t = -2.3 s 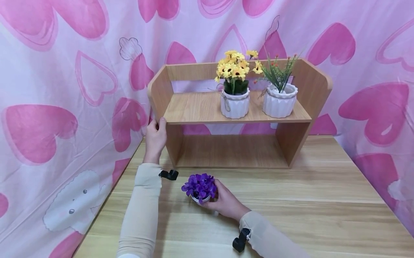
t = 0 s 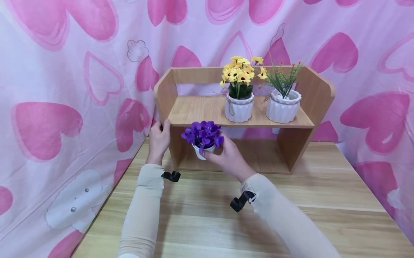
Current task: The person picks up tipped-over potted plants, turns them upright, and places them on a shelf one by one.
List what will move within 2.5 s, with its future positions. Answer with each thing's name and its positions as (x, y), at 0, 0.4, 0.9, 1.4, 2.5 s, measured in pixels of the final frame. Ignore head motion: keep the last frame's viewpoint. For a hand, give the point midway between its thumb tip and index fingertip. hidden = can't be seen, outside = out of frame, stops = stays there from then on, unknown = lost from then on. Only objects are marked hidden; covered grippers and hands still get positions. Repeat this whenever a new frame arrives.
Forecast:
purple flowers in a small white pot: (203, 140) (201, 117) (198, 106) (198, 103) (196, 99)
right hand: (205, 143) (201, 120) (199, 108) (198, 105) (197, 102)

